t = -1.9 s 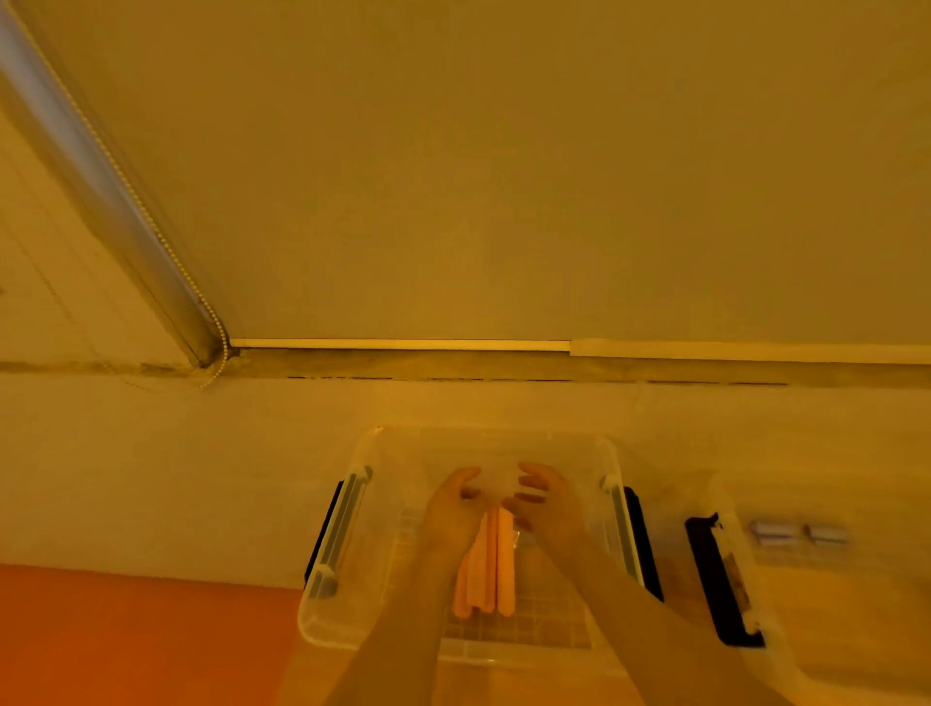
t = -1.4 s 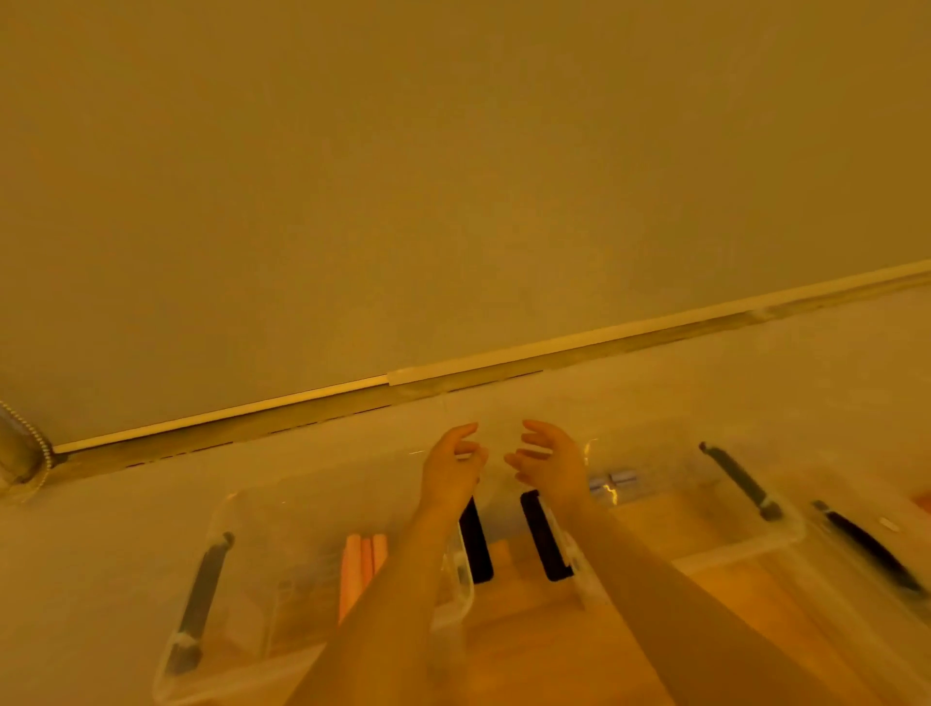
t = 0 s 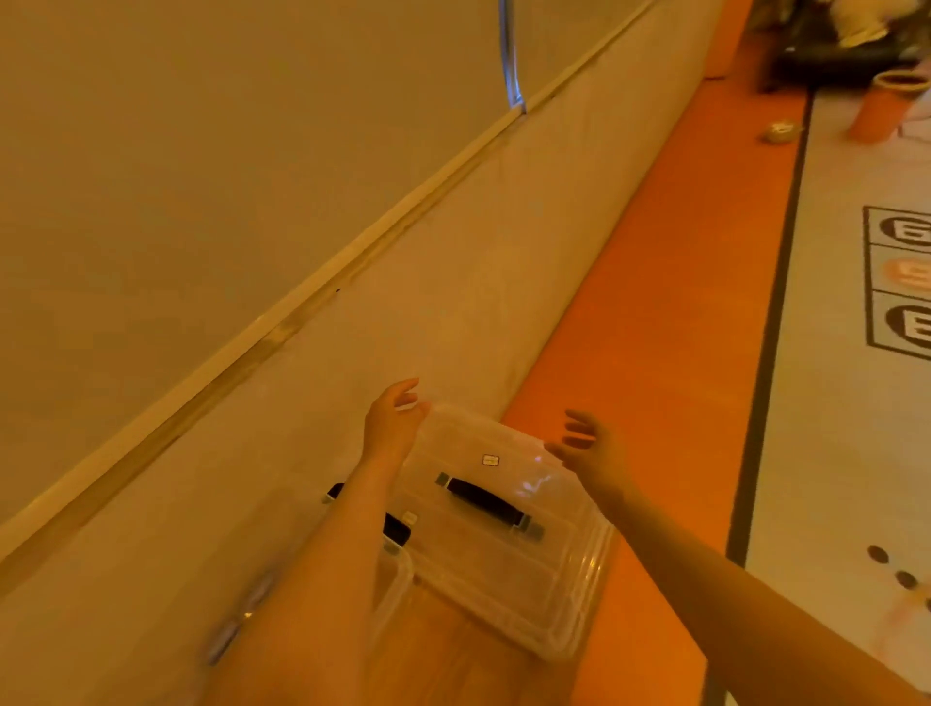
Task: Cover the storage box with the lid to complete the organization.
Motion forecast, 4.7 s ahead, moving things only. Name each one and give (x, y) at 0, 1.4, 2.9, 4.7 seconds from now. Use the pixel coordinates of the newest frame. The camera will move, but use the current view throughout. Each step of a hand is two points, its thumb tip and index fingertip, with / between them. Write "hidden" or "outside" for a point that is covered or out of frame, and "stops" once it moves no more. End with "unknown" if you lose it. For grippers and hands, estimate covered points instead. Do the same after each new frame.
clear box lid with black handle: (487, 512) (484, 510) (525, 468) (264, 638)
left hand: (426, 398)/(417, 377) (409, 449)/(414, 430) (425, 411)/(427, 402) outside
right hand: (547, 442)/(565, 408) (582, 532)/(597, 514) (637, 478)/(655, 456) (371, 512)/(353, 476)

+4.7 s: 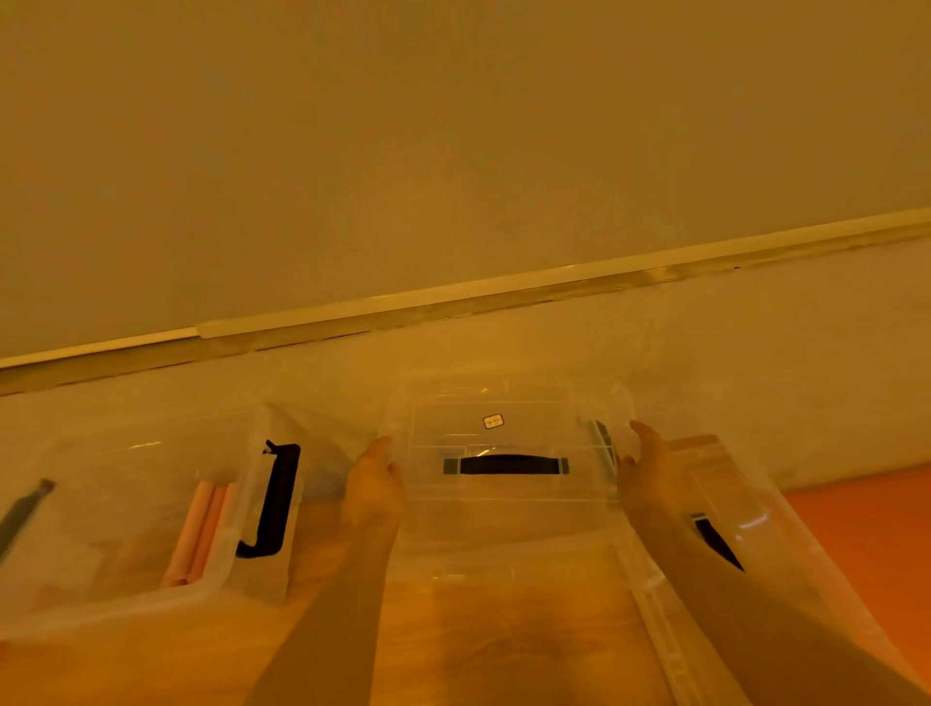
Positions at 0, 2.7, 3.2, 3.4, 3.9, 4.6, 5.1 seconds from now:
clear box lid with black handle: (508, 472) (490, 487) stops
left hand: (386, 459)/(381, 434) (387, 493)/(377, 467) (525, 458)/(517, 431) (541, 458)/(530, 430) (551, 454)/(533, 431) (544, 459)/(532, 428) (545, 459)/(533, 428)
right hand: (630, 462)/(633, 424) (597, 459)/(593, 437) (593, 459)/(624, 450) (594, 460)/(625, 455) (592, 462)/(607, 450) (594, 446)/(608, 429) (590, 449)/(612, 429)

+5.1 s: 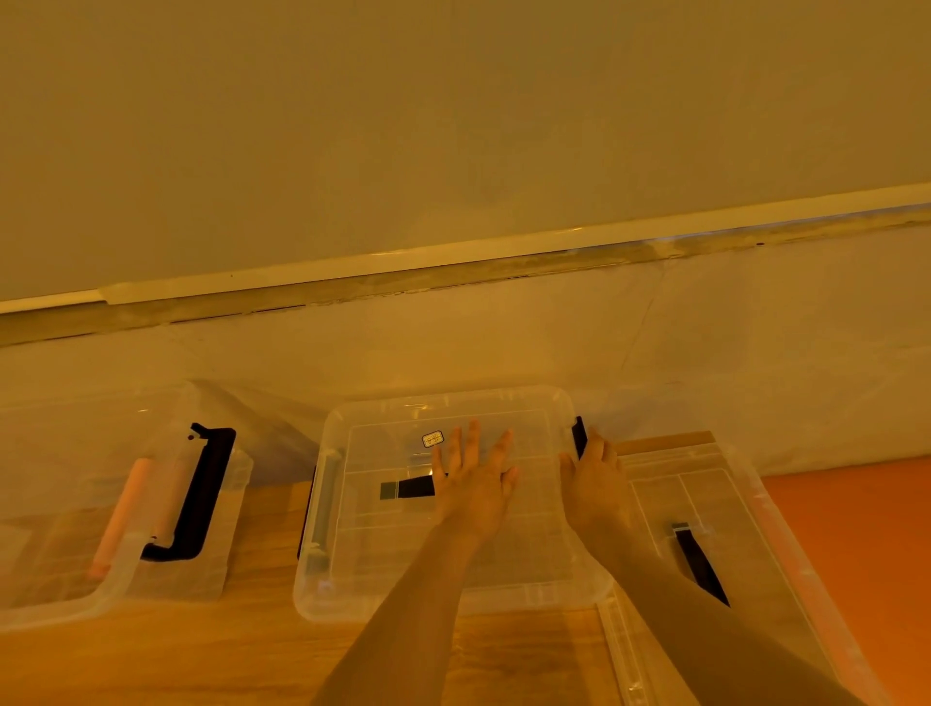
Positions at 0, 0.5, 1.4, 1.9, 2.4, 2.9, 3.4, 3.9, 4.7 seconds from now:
clear box lid with black handle: (448, 493) (458, 491) (465, 492) (467, 490) (464, 491) (461, 490) (449, 490) stops
clear box lid with black handle: (704, 571) (704, 571) (704, 571) (704, 571) (704, 571) (704, 571) (704, 571) (704, 571) (712, 596)
left hand: (512, 461)/(502, 423) (332, 477)/(321, 448) (326, 482)/(301, 445) (329, 476)/(305, 443) (334, 495)/(315, 442) (339, 484)/(315, 443) (509, 429)/(494, 388) (679, 467)/(660, 419) (694, 476)/(677, 429)
right hand: (565, 452)/(594, 428) (397, 495)/(416, 465) (362, 504)/(391, 488) (366, 506)/(393, 489) (362, 507)/(390, 495) (363, 501)/(393, 494) (580, 460)/(608, 419) (765, 518)/(794, 483) (789, 526)/(775, 496)

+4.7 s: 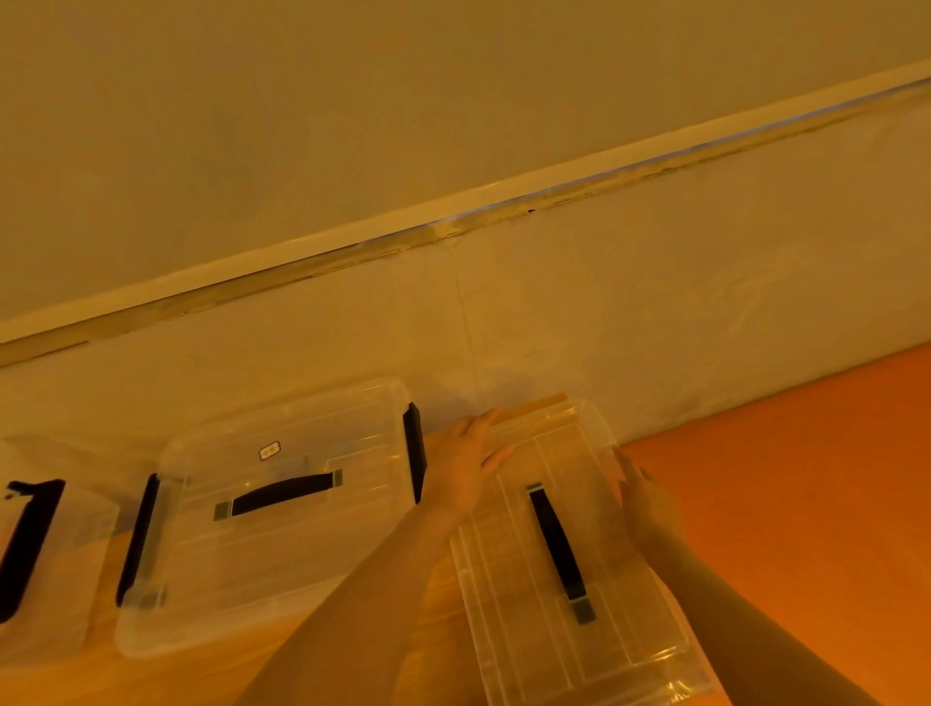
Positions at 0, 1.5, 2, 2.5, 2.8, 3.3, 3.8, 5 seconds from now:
clear box lid with black handle: (561, 550) (110, 559) outside outside outside outside outside outside
left hand: (506, 441)/(493, 399) outside unknown
right hand: (616, 471)/(609, 445) (187, 479)/(198, 418) unknown

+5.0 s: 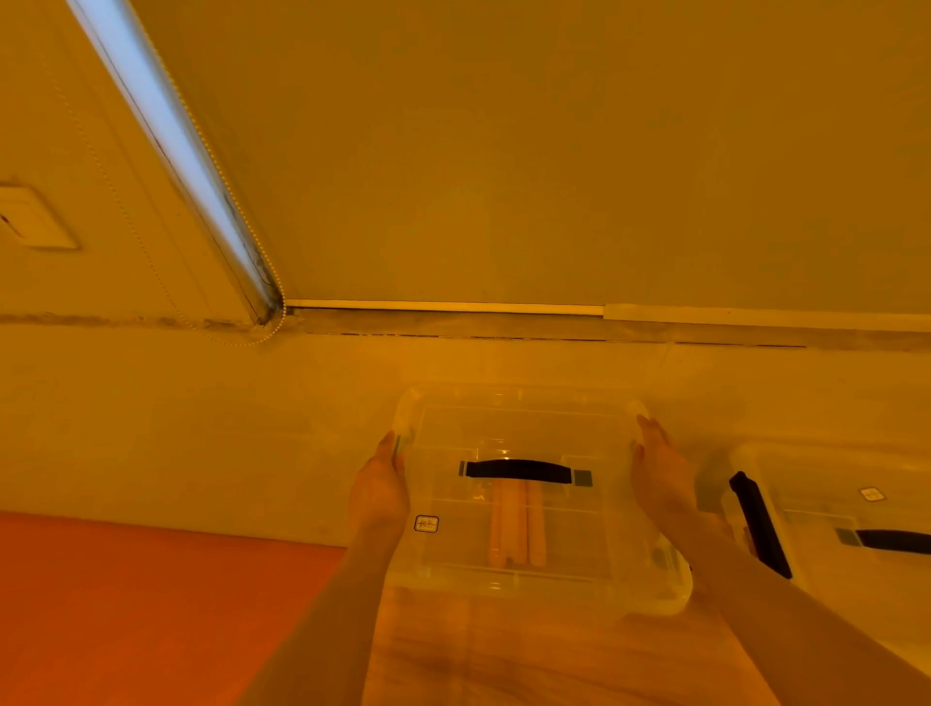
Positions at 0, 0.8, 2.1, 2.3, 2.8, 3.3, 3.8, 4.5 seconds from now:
left hand: (396, 447)/(389, 434) (437, 449)/(421, 413) unknown
right hand: (641, 444)/(642, 413) (635, 445)/(679, 445) unknown

